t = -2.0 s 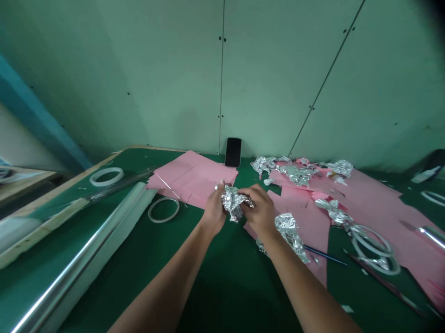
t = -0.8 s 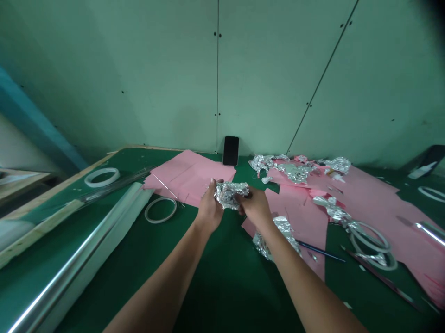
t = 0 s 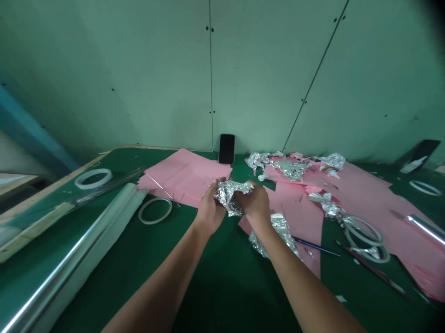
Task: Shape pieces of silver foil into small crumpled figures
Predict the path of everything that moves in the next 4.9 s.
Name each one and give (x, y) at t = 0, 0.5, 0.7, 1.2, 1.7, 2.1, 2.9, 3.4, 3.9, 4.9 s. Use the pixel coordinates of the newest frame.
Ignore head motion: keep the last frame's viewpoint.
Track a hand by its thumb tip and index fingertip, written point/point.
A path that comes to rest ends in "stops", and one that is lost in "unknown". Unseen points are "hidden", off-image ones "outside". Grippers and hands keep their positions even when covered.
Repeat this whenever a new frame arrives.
crumpled silver foil figure: (230, 195) (231, 195) (227, 194) (222, 193) (221, 200) (221, 204) (223, 203) (222, 203) stops
left hand: (217, 178)/(225, 179) (220, 179)/(225, 179) (214, 178)/(220, 177) (207, 177)/(209, 173) (208, 177)/(215, 175) (208, 180)/(215, 180) (219, 183)/(215, 177) (210, 177)/(216, 175) (213, 180)/(214, 174) (206, 176)/(212, 181)
right hand: (237, 191)/(238, 192) (239, 190)/(237, 191) (235, 190)/(235, 184) (228, 181)/(223, 190) (226, 186)/(217, 186) (223, 188)/(217, 184) (224, 186)/(220, 184) (222, 185)/(220, 184) (224, 187)/(219, 185) (224, 188)/(218, 184)

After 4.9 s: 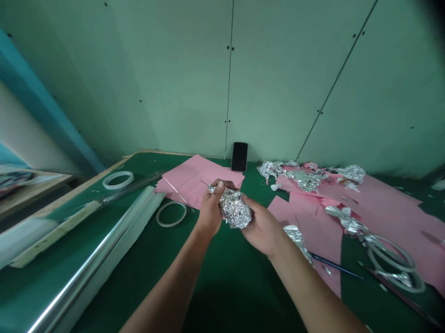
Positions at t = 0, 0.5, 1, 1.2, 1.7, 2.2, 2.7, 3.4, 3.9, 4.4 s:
crumpled silver foil figure: (235, 208) (236, 212) (236, 213) (234, 211) (238, 201) (232, 199) (235, 202) (231, 204) (234, 199) (231, 198)
left hand: (224, 182)/(229, 188) (225, 183)/(233, 190) (227, 185)/(234, 191) (221, 182)/(230, 189) (223, 180)/(233, 186) (218, 180)/(226, 180) (216, 182)/(229, 183) (214, 181)/(224, 185) (214, 179)/(229, 181) (213, 179)/(223, 180)
right hand: (240, 195)/(234, 191) (239, 196)/(231, 191) (240, 195)/(230, 189) (237, 196)/(230, 190) (235, 197)/(233, 197) (242, 193)/(245, 207) (243, 196)/(248, 211) (236, 205)/(249, 225) (237, 202)/(241, 213) (226, 212)/(232, 225)

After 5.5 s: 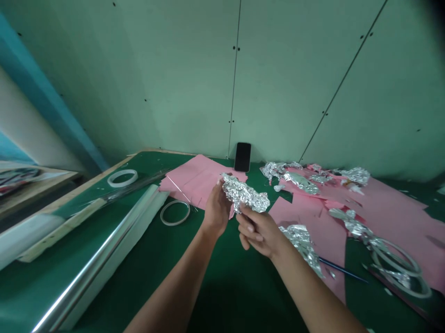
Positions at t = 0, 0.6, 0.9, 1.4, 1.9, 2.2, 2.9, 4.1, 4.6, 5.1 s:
crumpled silver foil figure: (243, 194) (231, 198) (233, 202) (236, 204) (237, 204) (238, 199) (236, 196) (242, 200) stops
left hand: (222, 179)/(232, 177) (213, 178)/(219, 180) (213, 178)/(223, 181) (217, 179)/(228, 184) (223, 182)/(231, 180) (229, 181)/(229, 178) (226, 181)/(222, 181) (237, 188)/(232, 179) (236, 191)/(235, 184) (236, 193)/(236, 185)
right hand: (239, 202)/(240, 216) (239, 208)/(237, 215) (242, 209)/(247, 219) (245, 212)/(249, 222) (246, 208)/(254, 223) (243, 203)/(242, 208) (238, 201)/(237, 206) (258, 201)/(254, 206) (256, 201)/(257, 200) (257, 205)/(258, 196)

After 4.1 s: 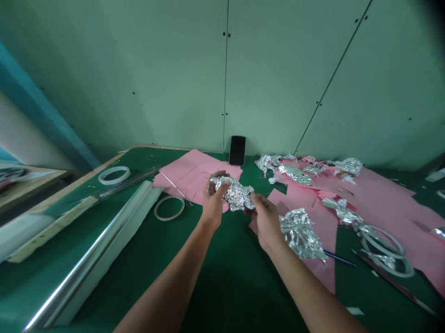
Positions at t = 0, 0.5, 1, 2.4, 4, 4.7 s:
right hand: (251, 194)/(248, 200) (249, 194)/(250, 193) (249, 199)/(252, 189) (252, 193)/(249, 197) (239, 202)/(243, 208) (237, 204)/(233, 207)

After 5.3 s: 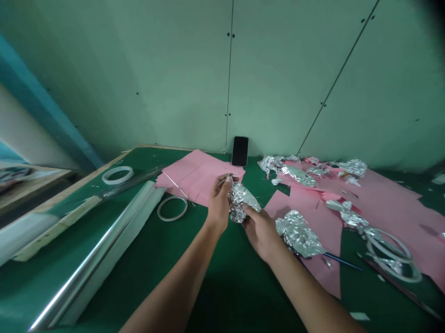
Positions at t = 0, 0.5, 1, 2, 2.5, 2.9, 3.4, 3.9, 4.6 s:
crumpled silver foil figure: (241, 200) (229, 194) (231, 197) (242, 211) (258, 202) (280, 188) (280, 193) (283, 193) (272, 201)
left hand: (229, 178)/(232, 178) (217, 171)/(217, 173) (221, 171)/(226, 168) (243, 177)/(239, 180) (224, 168)/(236, 173) (254, 201)/(252, 180) (257, 198)/(253, 193) (261, 204)/(259, 188) (280, 176)/(276, 172)
right hand: (243, 204)/(240, 200) (243, 204)/(242, 206) (242, 204)/(240, 205) (247, 204)/(255, 176) (282, 179)/(277, 178) (296, 168)/(288, 167) (298, 173)/(293, 173) (303, 174)/(297, 174) (289, 172)/(283, 173)

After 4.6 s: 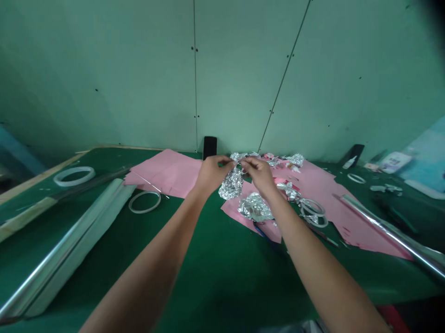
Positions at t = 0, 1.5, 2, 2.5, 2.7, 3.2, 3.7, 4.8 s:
crumpled silver foil figure: (232, 183) (262, 162) (255, 165) (241, 173) (233, 178) (208, 195) (243, 169) (223, 178)
left hand: (236, 163)/(233, 161) (257, 137)/(255, 137) (253, 139)/(251, 139) (240, 146)/(237, 145) (237, 143)/(232, 144) (211, 168)/(208, 170) (236, 143)/(231, 146) (217, 146)/(213, 153)
right hand: (242, 161)/(239, 162) (222, 235)/(217, 227) (225, 235)/(218, 229) (224, 235)/(218, 230) (225, 236)/(218, 231) (225, 238)/(218, 232) (224, 236)/(217, 231) (231, 229)/(225, 226)

